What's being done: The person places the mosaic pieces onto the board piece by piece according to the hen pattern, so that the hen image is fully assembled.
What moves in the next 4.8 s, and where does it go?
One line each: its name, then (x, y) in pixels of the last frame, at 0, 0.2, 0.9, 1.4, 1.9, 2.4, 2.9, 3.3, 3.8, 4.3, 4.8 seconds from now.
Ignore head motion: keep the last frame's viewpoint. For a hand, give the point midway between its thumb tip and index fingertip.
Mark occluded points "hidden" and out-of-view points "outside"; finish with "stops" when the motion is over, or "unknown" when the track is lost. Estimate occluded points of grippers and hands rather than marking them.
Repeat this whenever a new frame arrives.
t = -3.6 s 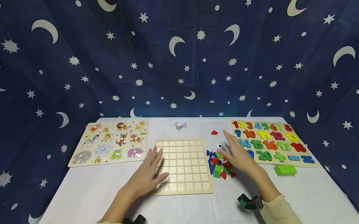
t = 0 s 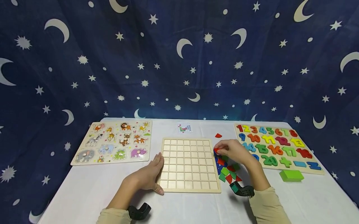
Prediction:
red triangle piece: (216, 151) (208, 148) (180, 149) (170, 155) (167, 158) stops
right hand: (217, 151) (209, 149) (181, 150) (172, 155) (169, 157) (168, 159) (167, 160) (168, 160) (168, 160) (209, 135) (218, 136)

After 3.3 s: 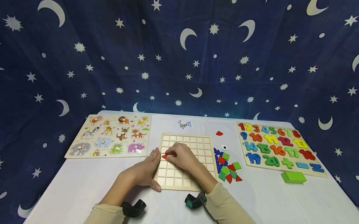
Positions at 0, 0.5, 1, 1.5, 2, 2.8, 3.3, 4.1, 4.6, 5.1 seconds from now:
red quarter-circle piece: (219, 133) (219, 133) (219, 133) (219, 134) (220, 134) (222, 134) (208, 134) (179, 146) (173, 149) (173, 151)
right hand: (167, 157) (167, 157) (210, 132) (219, 134) (219, 134) (221, 135) (209, 133) (180, 145) (175, 147) (174, 149)

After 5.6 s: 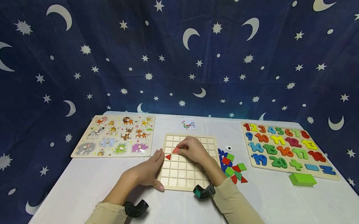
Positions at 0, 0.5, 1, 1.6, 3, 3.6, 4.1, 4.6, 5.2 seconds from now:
white eye piece: (229, 148) (229, 148) (229, 148) (229, 148) (225, 146) (221, 143) (211, 141) (192, 145) (175, 156)
right hand: (178, 151) (178, 150) (191, 144) (229, 147) (226, 146) (220, 143) (211, 142) (191, 147) (174, 159)

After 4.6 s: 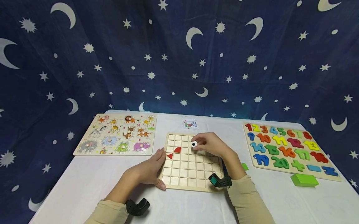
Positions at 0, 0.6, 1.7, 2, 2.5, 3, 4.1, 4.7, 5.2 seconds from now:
white eye piece: (194, 144) (177, 156) stops
light green square piece: (232, 157) (232, 157) (232, 157) (232, 157) (232, 157) (232, 157) (232, 156) (231, 147) (232, 146)
right hand: (193, 146) (175, 158) (177, 157) (177, 157) (172, 158) (172, 158) (231, 153) (231, 149) (233, 148)

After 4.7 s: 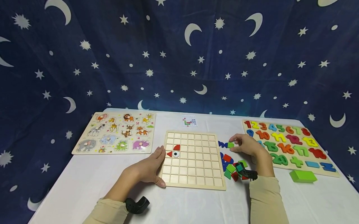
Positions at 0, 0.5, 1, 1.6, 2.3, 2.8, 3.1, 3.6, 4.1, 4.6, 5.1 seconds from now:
light green square piece: (231, 145) (231, 143) (225, 140) (191, 148) (178, 160) (187, 152) (221, 141) (229, 143) stops
right hand: (231, 146) (232, 146) (225, 142) (192, 151) (179, 162) (188, 154) (220, 143) (231, 146) (202, 136) (172, 154) (171, 155)

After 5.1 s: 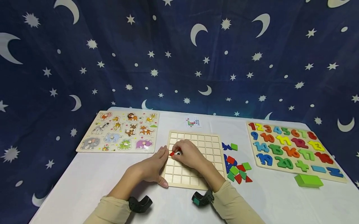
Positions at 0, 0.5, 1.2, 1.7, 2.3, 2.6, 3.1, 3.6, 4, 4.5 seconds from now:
red triangle piece: (172, 154) (174, 146) stops
red quarter-circle piece: (180, 148) (180, 148) (180, 148) (180, 148) (180, 148) (180, 147) (180, 148) (181, 141) stops
right hand: (174, 155) (176, 147) (174, 147) (174, 148) (182, 149) (182, 148) (182, 149) (182, 142) (183, 140) (184, 139)

